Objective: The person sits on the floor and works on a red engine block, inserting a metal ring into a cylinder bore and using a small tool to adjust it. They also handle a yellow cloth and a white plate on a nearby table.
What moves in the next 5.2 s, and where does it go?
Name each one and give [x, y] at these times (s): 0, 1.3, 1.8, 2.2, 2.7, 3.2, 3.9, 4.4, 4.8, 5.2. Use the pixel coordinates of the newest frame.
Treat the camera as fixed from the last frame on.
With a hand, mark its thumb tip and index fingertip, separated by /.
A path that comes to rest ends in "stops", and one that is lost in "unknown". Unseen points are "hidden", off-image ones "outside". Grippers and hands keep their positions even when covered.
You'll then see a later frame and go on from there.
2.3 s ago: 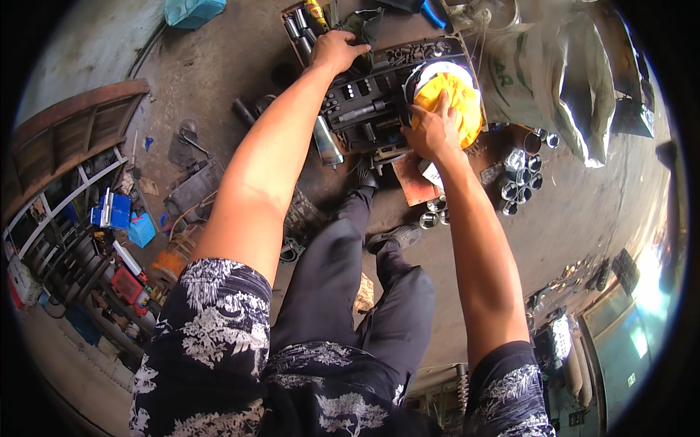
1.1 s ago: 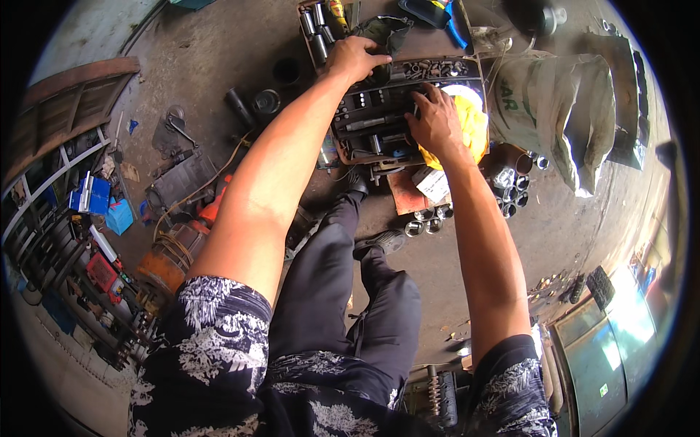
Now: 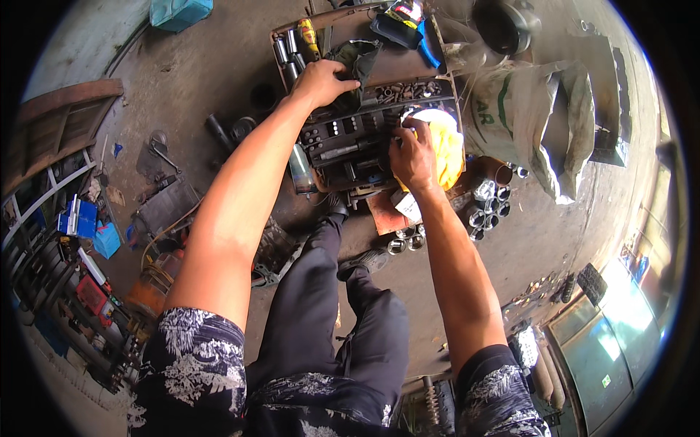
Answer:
short steel cutter holder: hidden hidden [408, 166] [406, 184] [406, 179] [388, 187] [383, 195] [383, 194] [375, 206] [379, 194]
dark steel cylinder: [350, 172] [350, 172] [350, 172] [348, 168] [374, 185] [366, 189] [367, 196] [360, 192] [356, 202] [349, 173]
left hand: [357, 84]/[342, 74] [352, 81]/[342, 74] [351, 170]/[341, 170] [356, 167]/[341, 166] [379, 189]/[375, 182] [367, 194]/[371, 180] [369, 193]/[369, 187] [365, 197]/[364, 187] [357, 187]/[357, 188] [353, 177]/[347, 161]
right hand: [394, 143]/[396, 130] [363, 111]/[363, 95] [406, 169]/[402, 161] [406, 182]/[405, 182] [400, 178]/[400, 173] [384, 194]/[383, 181] [381, 202]/[385, 191] [377, 202]/[377, 188] [382, 196]/[374, 191] [374, 200]/[373, 190]

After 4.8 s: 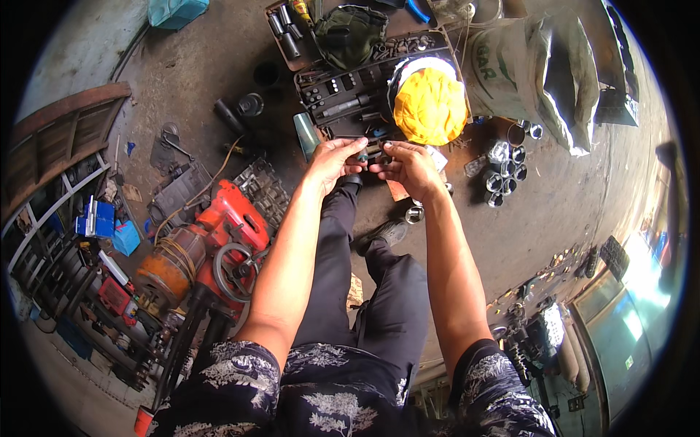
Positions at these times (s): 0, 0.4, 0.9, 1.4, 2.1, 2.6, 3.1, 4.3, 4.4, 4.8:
short steel cutter holder: [382, 158] [386, 148] [395, 168] [399, 199] [385, 182] [391, 176] [391, 180] [412, 187] [413, 186] [410, 191]
dark steel cylinder: [362, 156] [354, 131] stops
long steel cutter holder: hidden hidden [276, 26] [276, 26] [281, 24] [284, 22] [271, 7] [374, 165] [379, 175] [379, 186]
left hand: [362, 142]/[363, 144] [359, 135]/[351, 120] [288, 48]/[279, 50] [281, 29]/[275, 31] [298, 16]/[284, 20] [279, 13]/[272, 24] [284, 9]/[272, 17] [374, 174]/[366, 162] [380, 184]/[372, 172] [383, 188]/[382, 185]
right hand: [388, 147]/[380, 145] [381, 153]/[380, 145] [373, 169]/[389, 181] [379, 197]/[391, 208] [366, 179]/[379, 195] [372, 171]/[383, 186] [372, 176]/[381, 185] [392, 180]/[400, 191] [394, 177]/[399, 187] [394, 181]/[394, 195]

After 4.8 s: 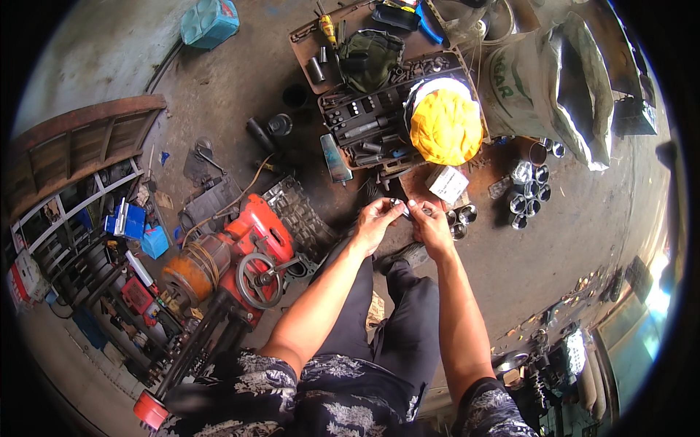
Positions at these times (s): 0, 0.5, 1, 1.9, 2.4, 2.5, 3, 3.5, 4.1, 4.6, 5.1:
short steel cutter holder: [428, 211] [420, 196] [424, 199] [426, 256] [468, 353] [469, 356] [433, 348] [352, 330] [357, 283] [332, 284] [319, 300]
long steel cutter holder: [398, 205] [386, 200] hidden hidden hidden hidden hidden [294, 336] [321, 282] [292, 285] [289, 294]
long black and steel micrometer: [364, 129] [364, 129] [381, 160] [412, 224] [450, 364] [451, 368] [414, 361] [336, 339] [340, 287] [320, 294] [307, 309]
left hand: [401, 208]/[401, 204] [404, 201]/[391, 203] [387, 131]/[380, 121] [403, 238]/[393, 236] [444, 360]/[428, 354] [426, 367]/[411, 361] [330, 369]/[320, 366] [302, 340]/[296, 334] [322, 288]/[322, 276] [297, 288]/[297, 279] [288, 298]/[286, 290]
right hand: [412, 200]/[412, 214] [407, 185]/[406, 189] [408, 190]/[413, 200] [408, 263]/[417, 258] [447, 354]/[460, 353] [450, 358]/[462, 356] [412, 351]/[419, 345] [334, 328]/[345, 329] [342, 283]/[352, 283] [320, 287]/[329, 285] [309, 302]/[317, 300]

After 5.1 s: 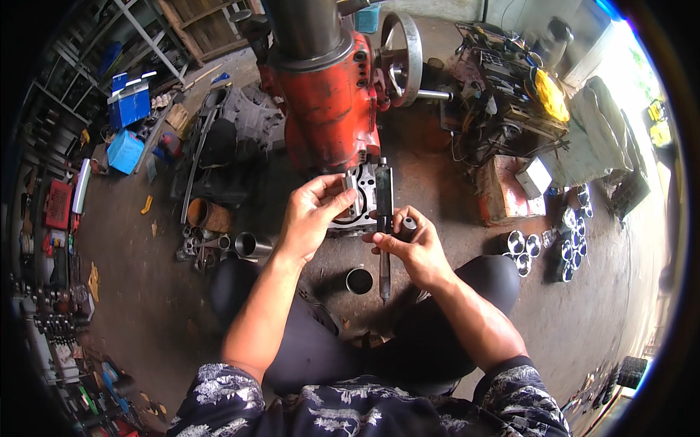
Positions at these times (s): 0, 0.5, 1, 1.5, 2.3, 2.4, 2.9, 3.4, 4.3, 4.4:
short steel cutter holder: [407, 227] [405, 223] [391, 211] [380, 210] [403, 200] [399, 200] [394, 209] [398, 224] [389, 219] [388, 219]
long steel cutter holder: [350, 192] [348, 189] [355, 208] [356, 213] [342, 204] [345, 202] [349, 201] [363, 216] stops
long black and steel micrometer: [384, 227] [384, 226] [375, 221] [371, 214] [366, 208] stops
left hand: [350, 190]/[351, 180] [338, 182]/[347, 181] [351, 200]/[356, 199] [354, 205]/[355, 204] [353, 202]/[348, 197] [353, 207]/[347, 197] [363, 198]/[367, 202] [383, 215]/[390, 207] [382, 209]/[391, 205] [382, 209]/[390, 205]
right hand: [375, 235]/[397, 232] [376, 230]/[395, 225] [367, 214]/[380, 212] [364, 215]/[372, 215] [388, 201]/[399, 199] [390, 207]/[397, 190] [384, 219]/[407, 163] [412, 235]/[401, 168] [476, 52]/[486, 56] [477, 50]/[487, 54]

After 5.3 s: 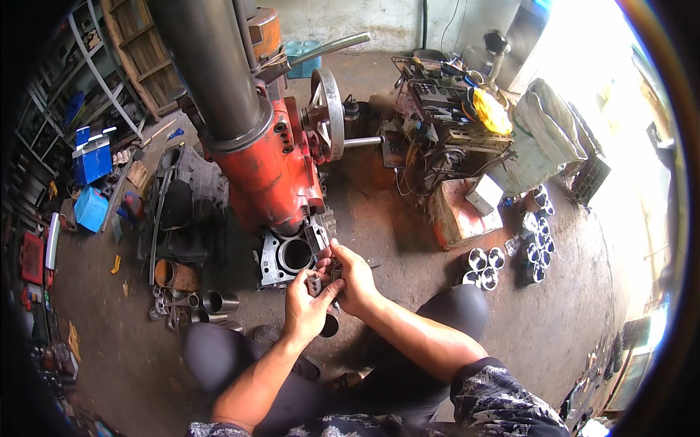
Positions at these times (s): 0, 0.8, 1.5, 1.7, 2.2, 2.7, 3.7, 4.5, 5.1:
long steel cutter holder: [314, 284] [295, 268] [300, 268] [299, 270] [300, 270] [286, 261] [294, 271] [293, 282] [297, 284]
T-handle hex key: [348, 269] [320, 263] [319, 270] [317, 277] [321, 281] [319, 273] [317, 282] [319, 291] [318, 291]
left hand: [342, 281]/[330, 280] [281, 244]/[307, 246] [285, 249]/[303, 255] [287, 255]/[303, 263] [289, 257]/[305, 266] [270, 243]/[296, 249] [283, 254]/[300, 267] [283, 264]/[297, 282] [285, 267]/[298, 285]
right hand: [333, 243]/[325, 253] [330, 261]/[313, 256] [322, 274]/[315, 286] [319, 281]/[317, 282] [321, 287]/[318, 278] [318, 273]/[309, 279] [316, 288]/[312, 280] [314, 292]/[313, 286] [316, 299]/[320, 298]

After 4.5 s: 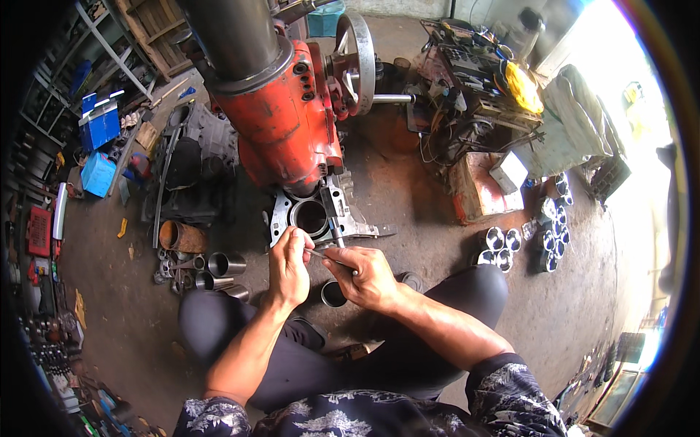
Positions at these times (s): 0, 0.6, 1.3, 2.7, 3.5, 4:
long steel cutter holder: [305, 248] [309, 251] [320, 236] [312, 230] [313, 215] hidden
T-handle hex key: [332, 260] [332, 260] [347, 237] [365, 207] [403, 189] [471, 144]
left hand: [295, 228]/[309, 248] [297, 232]/[310, 252] [311, 230]/[327, 215] [324, 224]/[322, 224] [317, 224]/[318, 208] [415, 183]/[416, 164]
right hand: [327, 261]/[327, 254] [329, 269]/[334, 268] [326, 238]/[329, 231] [347, 213]/[352, 212] [382, 192]/[383, 196] [452, 146]/[443, 145]

